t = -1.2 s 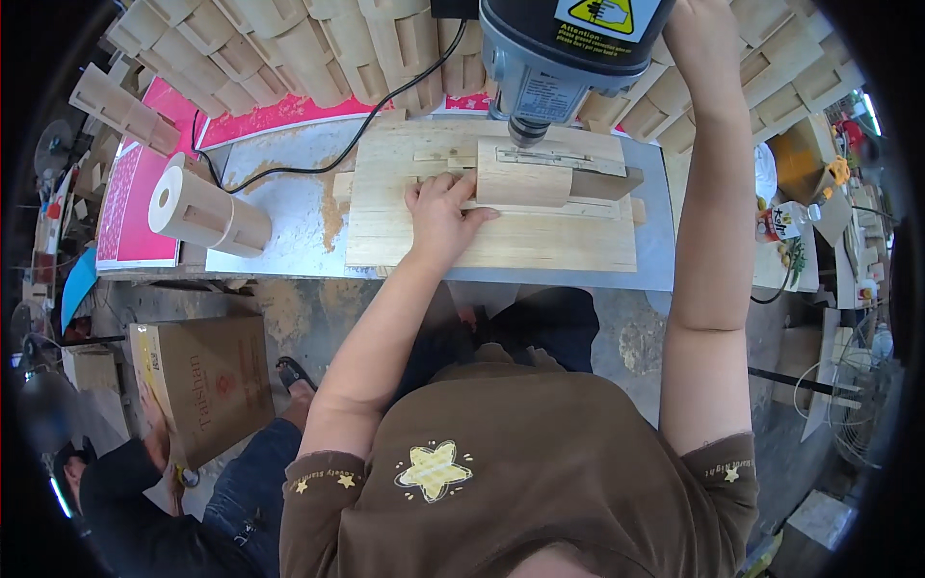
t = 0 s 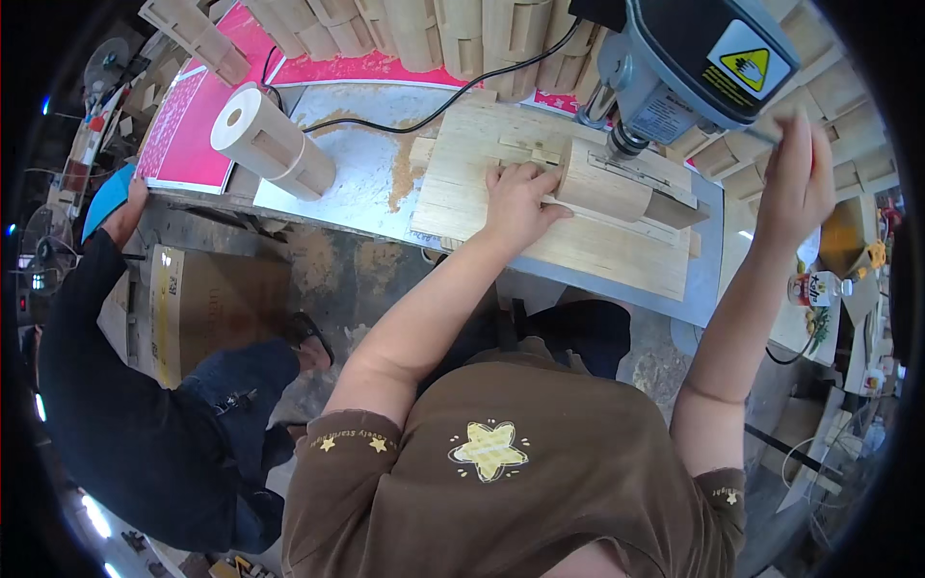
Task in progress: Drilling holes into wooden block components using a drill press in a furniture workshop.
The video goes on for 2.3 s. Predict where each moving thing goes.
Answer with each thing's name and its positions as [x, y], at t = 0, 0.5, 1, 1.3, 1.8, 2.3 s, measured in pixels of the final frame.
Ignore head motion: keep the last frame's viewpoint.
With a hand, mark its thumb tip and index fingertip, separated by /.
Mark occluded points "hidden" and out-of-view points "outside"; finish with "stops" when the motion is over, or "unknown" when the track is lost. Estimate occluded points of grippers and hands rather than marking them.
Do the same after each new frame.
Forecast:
slotted wooden cylinder block: [604, 182] [591, 178] [494, 179] [311, 132] [214, 93] [215, 91]
wooden drilling jig: [662, 208] [662, 208] [618, 244] stops
drill press feed handle with red knob: [773, 140] [777, 100] [778, 64] stops
left hand: [563, 215]/[559, 176] [562, 207]/[552, 173] [451, 199]/[442, 161] [287, 136]/[266, 119] [214, 80]/[186, 80] [217, 78]/[183, 74]
right hand: [783, 114]/[773, 112] [692, 151]/[697, 120] [657, 255]/[661, 237] [662, 263]/[666, 245] [658, 264]/[667, 246] [654, 270]/[664, 252]

